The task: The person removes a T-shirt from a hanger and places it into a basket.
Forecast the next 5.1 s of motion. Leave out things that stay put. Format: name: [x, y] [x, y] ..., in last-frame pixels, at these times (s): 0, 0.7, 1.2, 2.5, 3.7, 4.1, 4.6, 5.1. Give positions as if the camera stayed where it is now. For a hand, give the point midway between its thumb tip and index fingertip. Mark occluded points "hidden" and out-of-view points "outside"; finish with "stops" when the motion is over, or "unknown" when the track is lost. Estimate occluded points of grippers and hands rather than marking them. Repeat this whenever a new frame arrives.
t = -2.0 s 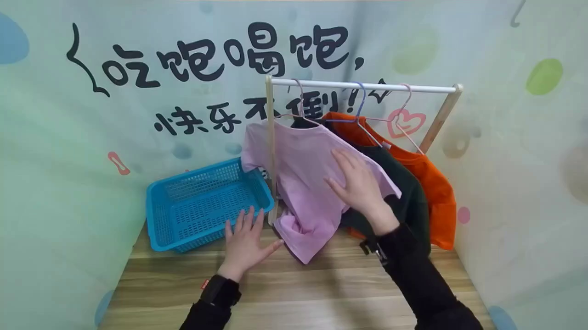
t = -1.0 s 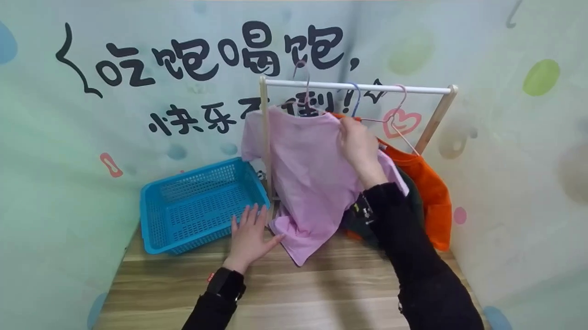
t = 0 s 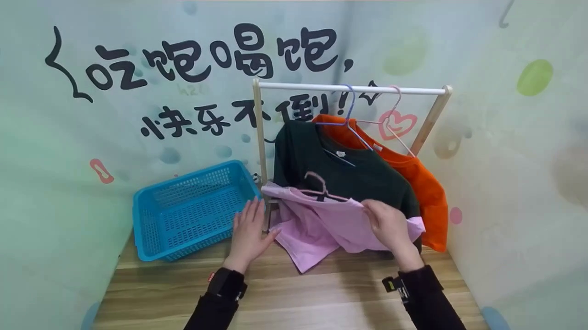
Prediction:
pink T-shirt: [331, 223] [327, 229] [326, 230] [318, 236] [317, 239] [313, 240] stops
pink hanger: [323, 196] [325, 204] [326, 204] [335, 206] [294, 212] [273, 211] [264, 201] [283, 203]
left hand: [270, 208] [271, 206] [275, 209] [262, 204] [236, 216] [213, 217] [205, 214] [226, 211]
right hand: [360, 200] [357, 206] [323, 184] [338, 183] [348, 198] [355, 196] [355, 189] [348, 197]

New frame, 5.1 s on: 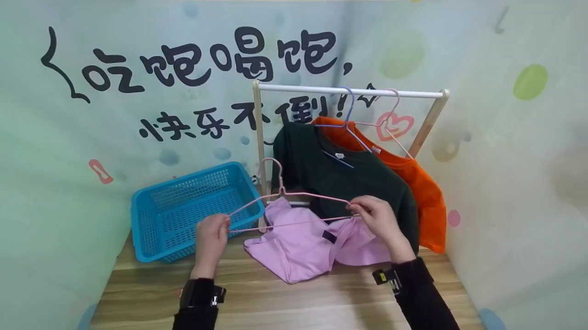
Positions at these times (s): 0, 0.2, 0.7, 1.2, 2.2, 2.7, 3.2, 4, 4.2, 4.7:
pink T-shirt: [312, 241] [312, 241] [312, 241] [312, 241] [312, 241] [312, 242] [312, 244] [293, 229] [266, 211] [203, 178]
pink hanger: [285, 205] [299, 196] [343, 144] [343, 134] [302, 141] [295, 136] stops
left hand: [228, 214] [234, 207] [241, 213] [253, 223] [296, 232] [308, 244] [302, 249] [265, 214] [236, 193] [169, 166]
right hand: [348, 199] [365, 193] [406, 165] [413, 149] [357, 153] [358, 166] [353, 195] [359, 201] [363, 194] [375, 170]

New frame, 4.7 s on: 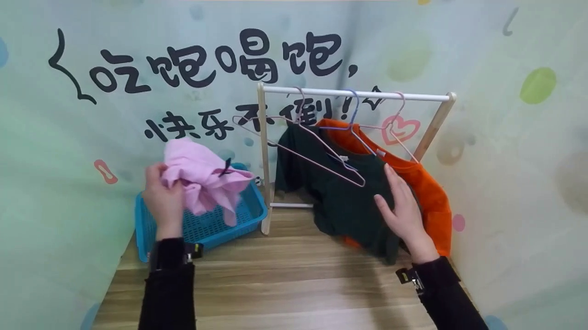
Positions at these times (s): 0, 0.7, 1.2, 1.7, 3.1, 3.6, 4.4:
pink T-shirt: [204, 179] [200, 217] [194, 219] stops
dark green T-shirt: [349, 189] [349, 189] [349, 189] [349, 190] [354, 204] [356, 219] [347, 226]
blue hanger: [349, 139] [349, 139] [349, 139] [350, 139] [367, 165] [373, 191] [354, 228]
left hand: [171, 166] [186, 189] [215, 203] [240, 213] [282, 233] unknown
right hand: [378, 174] [377, 156] [362, 142] [356, 137] [375, 159] [381, 188] [362, 223]

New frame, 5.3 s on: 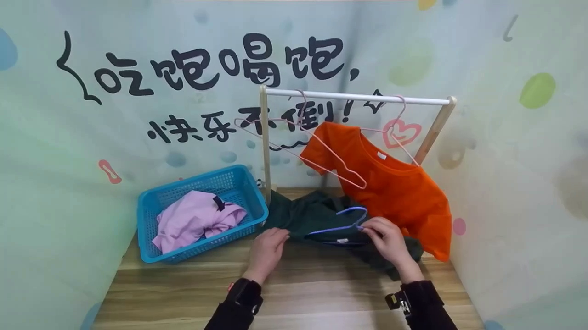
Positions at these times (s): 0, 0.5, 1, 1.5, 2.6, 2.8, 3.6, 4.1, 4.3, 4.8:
dark green T-shirt: [335, 233] [336, 233] [327, 236] [326, 237] [323, 235] [324, 236] stops
blue hanger: [351, 230] [363, 221] [345, 226] [336, 230] [292, 223] [285, 219] [297, 218] [313, 215] [325, 204] [371, 165]
left hand: [288, 229] [267, 221] [275, 218] [280, 230] [229, 228] [227, 226] [240, 225] [254, 217] [256, 207] [262, 212]
right hand: [360, 222] [374, 215] [358, 217] [347, 217] [361, 213] [356, 217] [355, 209] [360, 205] [374, 197] [417, 176]

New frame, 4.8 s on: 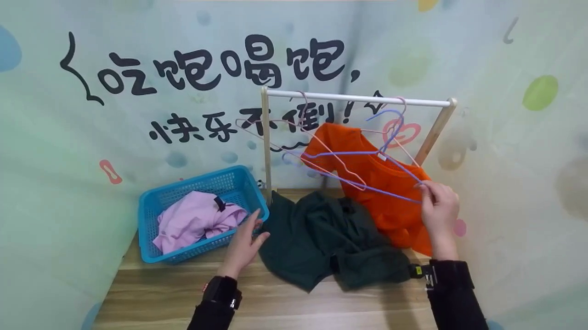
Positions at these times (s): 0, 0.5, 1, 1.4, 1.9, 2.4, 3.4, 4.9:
dark green T-shirt: [328, 241] [328, 241] [328, 241] [328, 241] [328, 240] [326, 241] [325, 243] [230, 221]
blue hanger: [372, 167] [392, 149] [373, 142] [363, 150] stops
left hand: [263, 214] [280, 223] [309, 236] [320, 244] [314, 253] [306, 260] [267, 208] [210, 185]
right hand: [418, 178] [434, 169] [416, 158] [404, 164] [399, 170] [388, 192] [383, 213] [379, 221]

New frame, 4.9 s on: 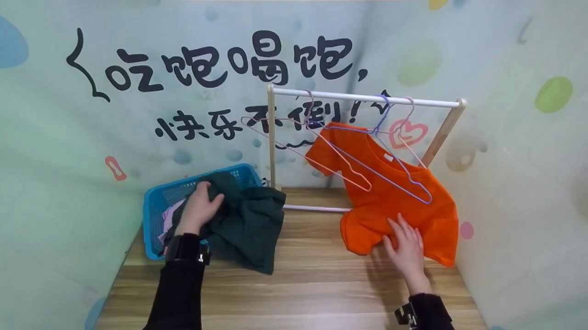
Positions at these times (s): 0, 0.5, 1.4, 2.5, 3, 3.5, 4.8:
dark green T-shirt: [234, 218] [226, 219] [228, 218] [215, 203] stops
orange T-shirt: [393, 196] [393, 196] [393, 196] [393, 196] [393, 196] [390, 197] [391, 212]
pink hanger: [399, 139] [399, 139] [399, 139] [399, 139] [399, 139] [398, 140] [423, 178]
left hand: [214, 182] [259, 224] [252, 218] [200, 179] [209, 185] [220, 194] [265, 217]
right hand: [384, 222] [376, 217] [386, 199] [413, 163] [410, 153] [415, 159] [436, 197]

